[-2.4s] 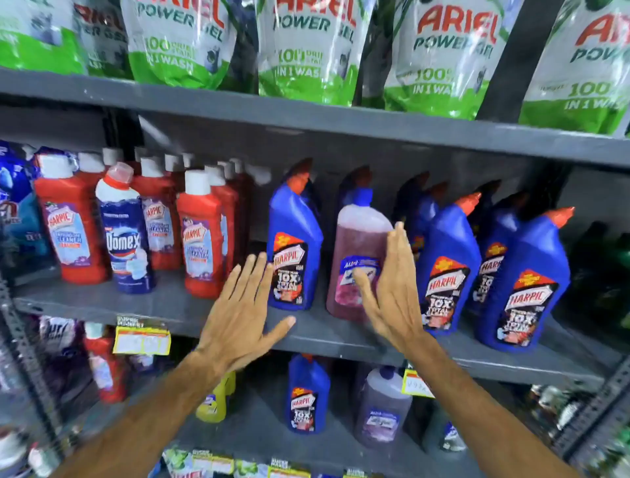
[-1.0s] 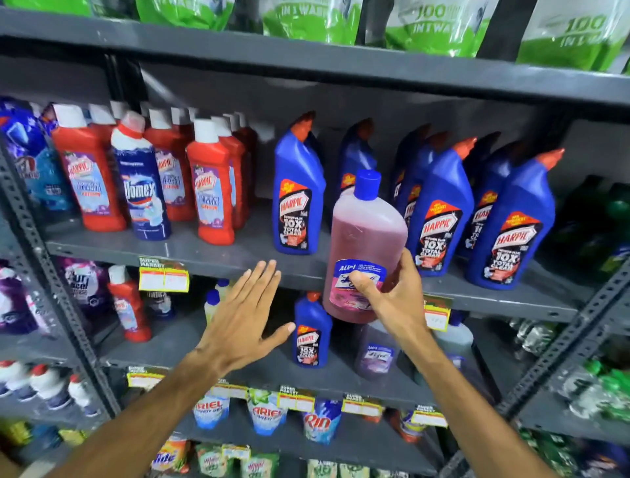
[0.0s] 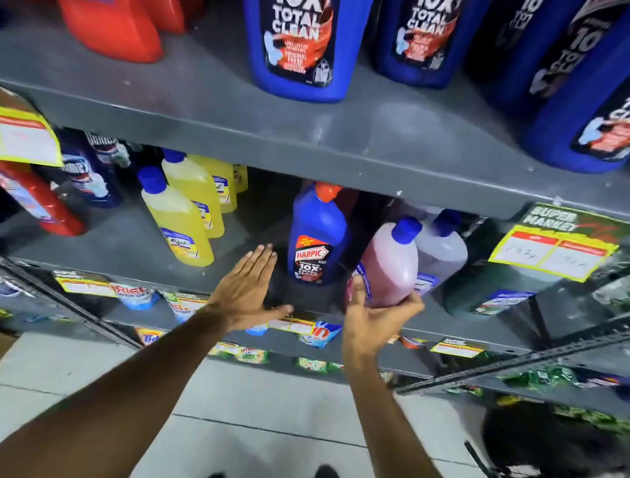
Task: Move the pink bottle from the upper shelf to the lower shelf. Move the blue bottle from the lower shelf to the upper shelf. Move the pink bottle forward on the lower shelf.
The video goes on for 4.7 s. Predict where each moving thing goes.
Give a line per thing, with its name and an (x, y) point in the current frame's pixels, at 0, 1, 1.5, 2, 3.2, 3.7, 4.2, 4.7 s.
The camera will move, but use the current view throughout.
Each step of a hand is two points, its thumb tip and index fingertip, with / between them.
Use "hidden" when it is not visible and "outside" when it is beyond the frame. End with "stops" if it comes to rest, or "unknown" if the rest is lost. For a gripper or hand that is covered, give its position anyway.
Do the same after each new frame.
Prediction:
blue Harpic bottle: (316, 235) (312, 231) (303, 254) (385, 190) outside (443, 8) (436, 11) (453, 27)
left hand: (292, 307)/(270, 251) (293, 305)/(273, 255) (283, 315)/(261, 255) (268, 299)/(227, 139) (307, 145)/(229, 43) (308, 144)/(231, 41) (312, 134)/(233, 40) (310, 152)/(220, 24)
right hand: (358, 278)/(400, 281) (298, 235)/(336, 196) (292, 263)/(317, 233) (357, 208)/(458, 48) outside (417, 120)/(447, 57) (422, 119)/(443, 59) (430, 98)/(527, 13)

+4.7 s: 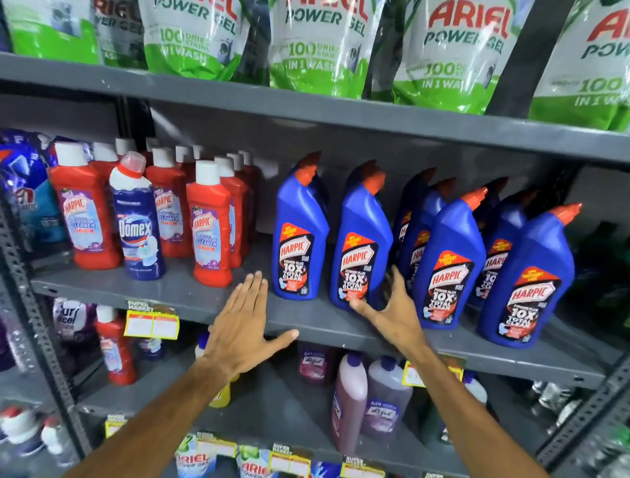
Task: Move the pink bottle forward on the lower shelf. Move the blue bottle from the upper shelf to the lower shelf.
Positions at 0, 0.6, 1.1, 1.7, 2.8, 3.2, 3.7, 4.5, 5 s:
pink Lizol bottle: (349, 402) (349, 402) (340, 389) (315, 377) stops
dark blue Domex bottle: (136, 221) (136, 221) (136, 221) (136, 221) (136, 221) (136, 221) (136, 221) (166, 223) (120, 242)
left hand: (298, 331)/(262, 279) (282, 451)/(264, 401) (284, 441)/(264, 399) (284, 444)/(266, 396) (282, 441)/(266, 389) (245, 436)/(219, 378) (108, 351)/(57, 298) (82, 299)/(72, 266) (64, 333)/(45, 287)
right hand: (348, 304)/(387, 266) (335, 423)/(366, 402) (324, 419)/(348, 410) (306, 420)/(320, 398) (308, 429)/(335, 400) (257, 414)/(259, 392) (142, 288)/(149, 259) (125, 251)/(154, 234) (73, 278)/(105, 252)

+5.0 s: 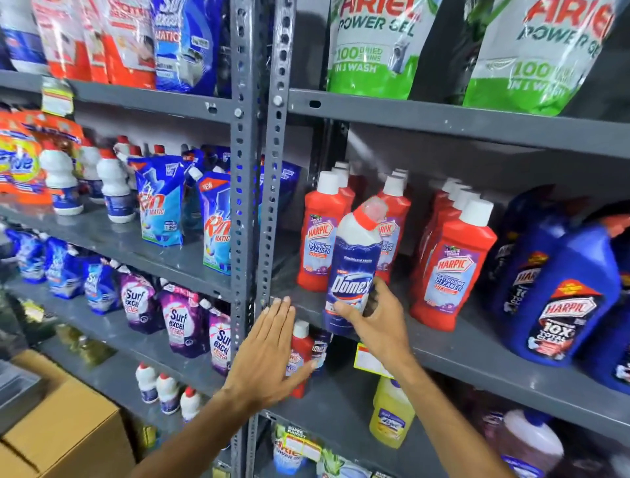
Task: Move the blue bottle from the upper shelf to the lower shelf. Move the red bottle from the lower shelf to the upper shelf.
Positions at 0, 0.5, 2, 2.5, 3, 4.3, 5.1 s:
dark blue Domex bottle: (354, 271) (312, 370) (343, 365) stops
red Harpic bottle: (298, 360) (298, 360) (298, 360) (299, 362) (310, 387) (366, 254) (369, 252)
left hand: (315, 358)/(290, 307) (299, 432)/(271, 385) (314, 416)/(281, 390) (314, 423)/(280, 393) (289, 428)/(264, 383) (334, 309)/(294, 281) (334, 308)/(294, 281)
right hand: (334, 308)/(353, 282) (302, 409)/(317, 380) (313, 410)/(327, 400) (294, 374)/(303, 361) (302, 400)/(309, 381) (356, 302)/(370, 277) (362, 304)/(373, 281)

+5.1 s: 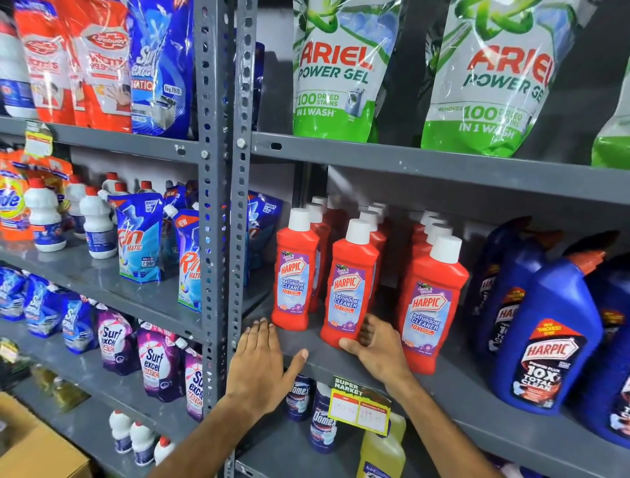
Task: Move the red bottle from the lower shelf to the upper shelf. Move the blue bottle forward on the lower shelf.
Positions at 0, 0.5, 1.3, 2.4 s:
dark blue Domex bottle: (323, 417) (323, 417) (323, 417) (282, 402)
red Harpic bottle: (350, 286) (351, 285) (369, 288) (369, 288)
left hand: (304, 351)/(268, 319) (301, 349)/(266, 318) outside/(267, 444) (294, 475)/(261, 430)
right hand: (337, 345)/(351, 319) (337, 344)/(356, 316) (319, 458)/(343, 434) (274, 441)/(288, 425)

